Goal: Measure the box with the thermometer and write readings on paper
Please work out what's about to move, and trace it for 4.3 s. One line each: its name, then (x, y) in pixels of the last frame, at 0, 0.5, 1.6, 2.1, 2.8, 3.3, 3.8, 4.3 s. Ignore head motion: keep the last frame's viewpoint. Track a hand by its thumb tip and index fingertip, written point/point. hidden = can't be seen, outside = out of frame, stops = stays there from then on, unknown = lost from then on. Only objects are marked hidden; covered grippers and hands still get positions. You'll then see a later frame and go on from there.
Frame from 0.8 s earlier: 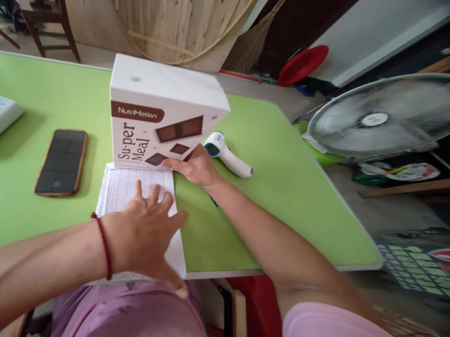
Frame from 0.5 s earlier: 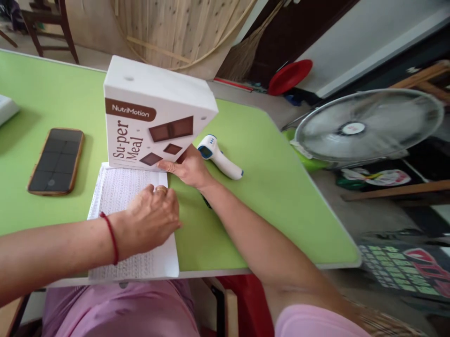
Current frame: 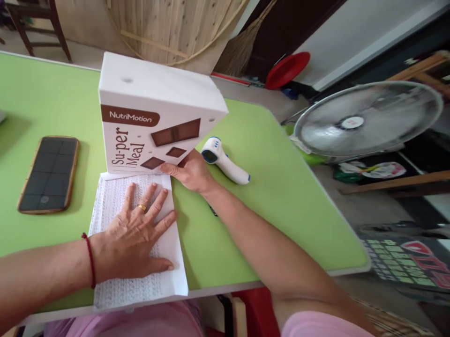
black pen: (212, 210) (212, 210) (233, 186) (221, 194) (205, 183) stops
left hand: (175, 265)/(175, 214) (174, 269)/(172, 205) (180, 263)/(174, 204) (180, 257)/(176, 205) (179, 257)/(176, 204) (176, 256)/(177, 202) stops
right hand: (158, 167)/(161, 151) (157, 167)/(161, 153) (221, 169)/(213, 163) (182, 180)/(172, 180) (167, 177)/(169, 180) stops

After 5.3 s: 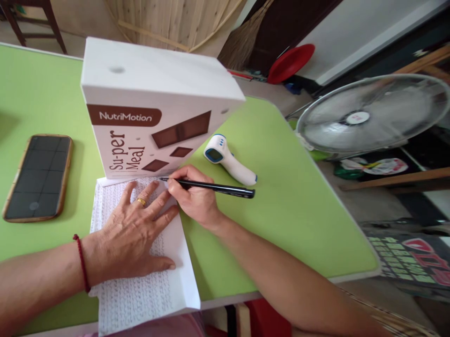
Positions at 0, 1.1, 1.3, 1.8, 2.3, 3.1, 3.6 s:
black pen: (207, 186) (211, 184) (212, 185) (211, 185) (213, 185) (168, 213) (160, 222)
left hand: (175, 262)/(180, 206) (176, 261)/(179, 208) (176, 263)/(178, 208) (176, 262)/(178, 207) (176, 263)/(177, 208) (139, 188)/(146, 199) unknown
right hand: (170, 179)/(171, 183) (174, 178)/(174, 182) (173, 180)/(174, 183) (172, 179)/(173, 183) (176, 177)/(176, 183) (197, 205)/(192, 213) (165, 240)/(166, 223)

